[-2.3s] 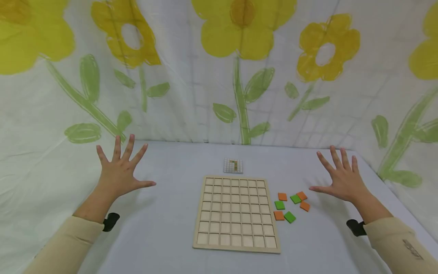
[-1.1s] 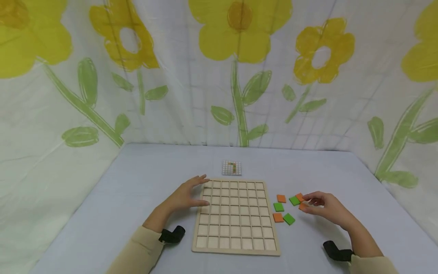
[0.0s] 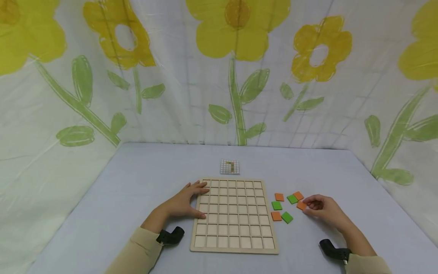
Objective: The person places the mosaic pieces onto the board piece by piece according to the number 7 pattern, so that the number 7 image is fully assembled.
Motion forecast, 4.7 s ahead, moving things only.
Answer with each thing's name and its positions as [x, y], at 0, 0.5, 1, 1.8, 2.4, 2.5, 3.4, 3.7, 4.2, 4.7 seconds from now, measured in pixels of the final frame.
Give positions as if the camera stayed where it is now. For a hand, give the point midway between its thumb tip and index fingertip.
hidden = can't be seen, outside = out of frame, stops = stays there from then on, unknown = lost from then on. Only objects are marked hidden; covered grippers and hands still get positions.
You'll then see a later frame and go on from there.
orange square mosaic tile: [302, 205] [303, 206] [285, 193] [237, 186] [223, 188] stops
right hand: [300, 207] [301, 207] [284, 195] [235, 187] [221, 188] stops

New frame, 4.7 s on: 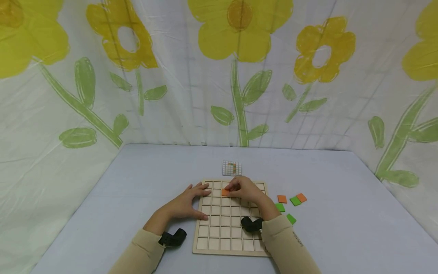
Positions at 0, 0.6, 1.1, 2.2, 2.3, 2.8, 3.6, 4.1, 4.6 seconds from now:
right hand: [223, 193] [223, 193] [224, 190] [274, 207] [279, 211] [290, 217] [288, 219] [288, 222] [291, 223]

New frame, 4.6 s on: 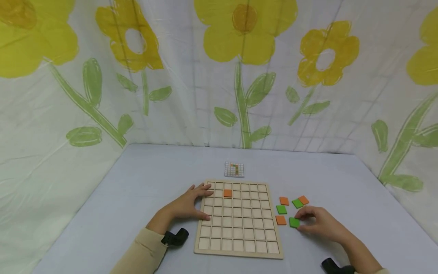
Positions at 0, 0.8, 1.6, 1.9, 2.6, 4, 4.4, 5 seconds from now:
green square mosaic tile: [294, 222] [273, 199] [240, 190] [237, 191] stops
right hand: [293, 225] [272, 201] [239, 191] [235, 192] [235, 194] [234, 194] [240, 189] [263, 204]

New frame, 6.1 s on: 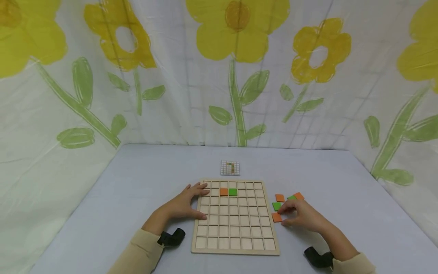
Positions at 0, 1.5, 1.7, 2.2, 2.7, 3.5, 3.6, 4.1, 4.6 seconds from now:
orange square mosaic tile: [277, 218] [267, 203] [261, 200] [247, 193] [241, 189] stops
right hand: [277, 220] [267, 204] [261, 200] [245, 194] [239, 189] [240, 193] stops

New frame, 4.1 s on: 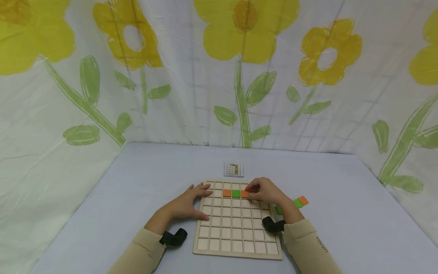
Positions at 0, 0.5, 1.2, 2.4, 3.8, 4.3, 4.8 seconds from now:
green square mosaic tile: [298, 203] [298, 203] [298, 203] [298, 203] [295, 202] [294, 200] [286, 196]
right hand: [243, 194] [243, 194] [251, 192] [293, 195] [293, 205] [293, 204] [283, 198]

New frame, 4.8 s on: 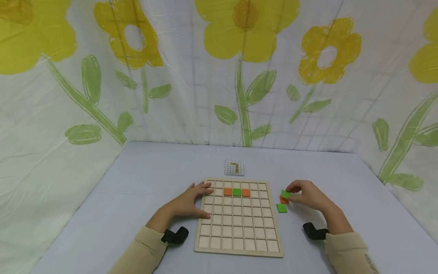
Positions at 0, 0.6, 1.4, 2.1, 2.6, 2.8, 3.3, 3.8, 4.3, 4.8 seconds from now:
green square mosaic tile: [286, 194] [267, 195] [248, 198] [246, 201] stops
right hand: [284, 197] [265, 195] [245, 200] [243, 202] [243, 203] [243, 202] [243, 202] [260, 196] [283, 192] [300, 198]

